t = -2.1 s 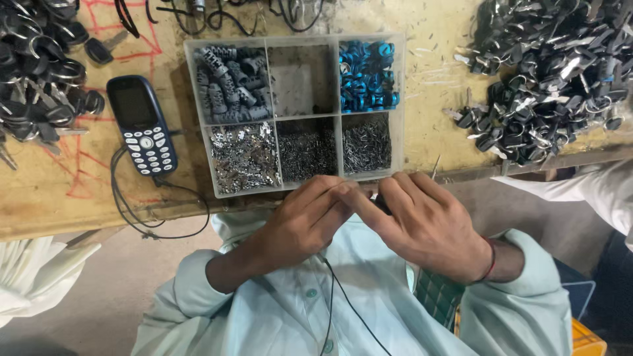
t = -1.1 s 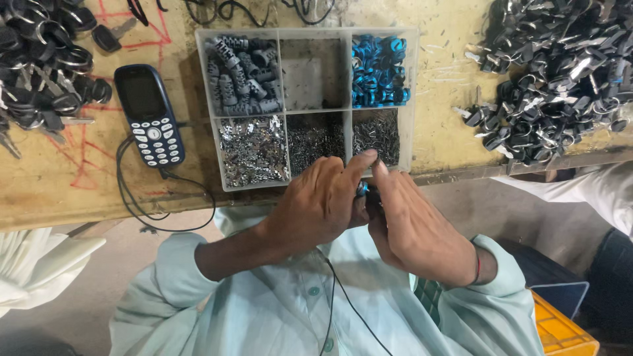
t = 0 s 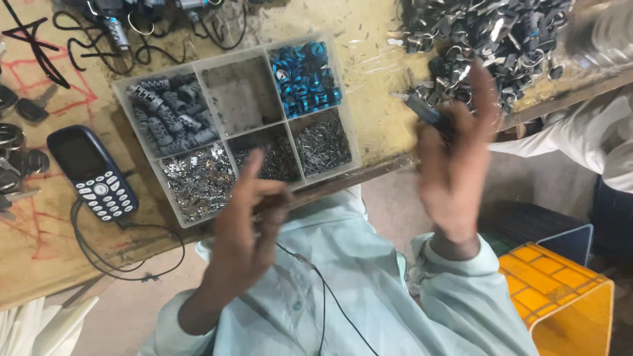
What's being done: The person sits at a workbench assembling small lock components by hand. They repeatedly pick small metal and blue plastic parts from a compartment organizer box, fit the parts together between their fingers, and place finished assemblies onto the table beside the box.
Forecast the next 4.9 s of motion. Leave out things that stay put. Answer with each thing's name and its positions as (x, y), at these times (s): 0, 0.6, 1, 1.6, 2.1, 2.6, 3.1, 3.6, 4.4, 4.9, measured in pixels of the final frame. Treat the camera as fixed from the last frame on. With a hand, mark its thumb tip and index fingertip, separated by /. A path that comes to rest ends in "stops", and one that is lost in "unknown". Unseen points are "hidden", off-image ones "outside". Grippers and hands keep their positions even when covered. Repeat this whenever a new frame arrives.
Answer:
bunch of black-headed keys with a lock cylinder: (440, 121) (364, 99) stops
left hand: (283, 205)/(262, 157) (209, 197)/(200, 192) (218, 204)/(201, 186) (262, 194)/(256, 187) (292, 190)/(294, 177) (289, 199)/(289, 188) (288, 200)/(287, 192) (287, 200)/(285, 195) (301, 195)/(308, 188) (298, 201)/(302, 192)
right hand: (411, 119)/(450, 51) (284, 178)/(277, 166) (279, 177)/(278, 165) (303, 170)/(301, 166) (312, 180)/(307, 179) (308, 190)/(311, 173) (330, 156)/(336, 144) (325, 153)/(333, 145) (321, 198)/(325, 189) (320, 197)/(324, 191)

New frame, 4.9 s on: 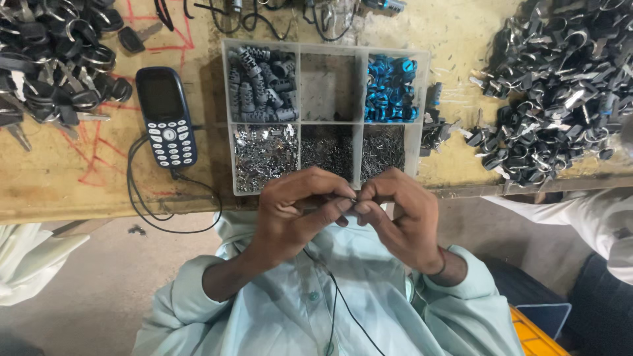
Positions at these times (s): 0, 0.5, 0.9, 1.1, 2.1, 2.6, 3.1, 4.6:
grey lock cylinder: hidden hidden (328, 112) (346, 182) (341, 181) (343, 193) (349, 192) (345, 213)
blue lock cap: hidden hidden hidden hidden hidden (409, 74) (405, 107) (357, 213)
left hand: (342, 202)/(349, 194) (337, 215)/(339, 204) (324, 210)/(331, 204) (322, 210)/(324, 204) (339, 190)/(333, 183) (341, 197)/(343, 188) (346, 199)/(348, 196) (347, 219)/(356, 198)
right hand: (358, 203)/(364, 199) (354, 208)/(357, 194) (327, 126)/(327, 102) (351, 196)/(344, 156) (366, 194)/(346, 176) (409, 80)/(415, 72) (417, 107)/(410, 90) (407, 174)/(408, 157)

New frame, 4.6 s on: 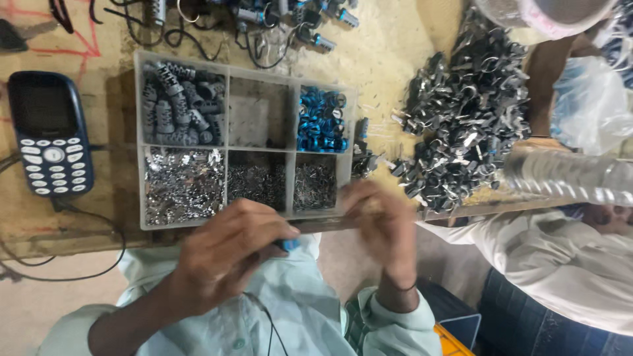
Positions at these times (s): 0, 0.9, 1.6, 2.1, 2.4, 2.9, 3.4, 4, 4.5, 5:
bunch of black-headed keys with a lock cylinder: (364, 155) (316, 235) (367, 185) (395, 159) (378, 147) stops
grey lock cylinder: (277, 244) (281, 234) (346, 174) (384, 140) (385, 127) (385, 127) (385, 127) hidden hidden hidden
blue lock cap: (290, 244) (288, 235) (352, 182) (389, 151) (382, 134) (382, 134) (382, 134) hidden hidden hidden
left hand: (280, 250)/(289, 228) (268, 243)/(284, 220) (293, 259)/(299, 249) (163, 207)/(171, 180) (69, 182)/(82, 148) (58, 178)/(76, 144) (47, 211)/(63, 167) (306, 246)/(307, 237) (238, 171)/(237, 151) (237, 167)/(234, 152)
right hand: (340, 202)/(340, 186) (312, 238)/(307, 205) (338, 255)/(289, 212) (393, 163)/(411, 117) (416, 174)/(448, 132) (407, 214)/(439, 168) (398, 240)/(426, 196) (304, 191)/(286, 169) (286, 156)/(284, 144) (286, 155)/(290, 141)

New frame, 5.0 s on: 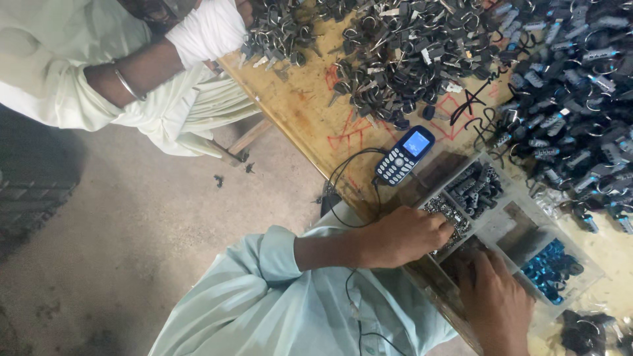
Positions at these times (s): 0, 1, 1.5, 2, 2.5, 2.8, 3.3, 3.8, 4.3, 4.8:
left hand: (428, 242)/(438, 233) (446, 241)/(454, 233) (444, 236)/(447, 230) (435, 235)/(440, 228) (438, 245)/(436, 232) (422, 242)/(434, 229) (459, 249)/(467, 240) (483, 285)/(492, 278) (464, 295)/(477, 288) (458, 283)/(469, 278)
right hand: (463, 268)/(473, 261) (463, 266)/(472, 258) (473, 259)/(477, 253) (477, 264)/(482, 264) (474, 265)/(481, 267) (476, 266)/(483, 266) (490, 272)/(496, 272) (503, 293)/(502, 291) (475, 306)/(476, 302) (469, 297)/(469, 291)

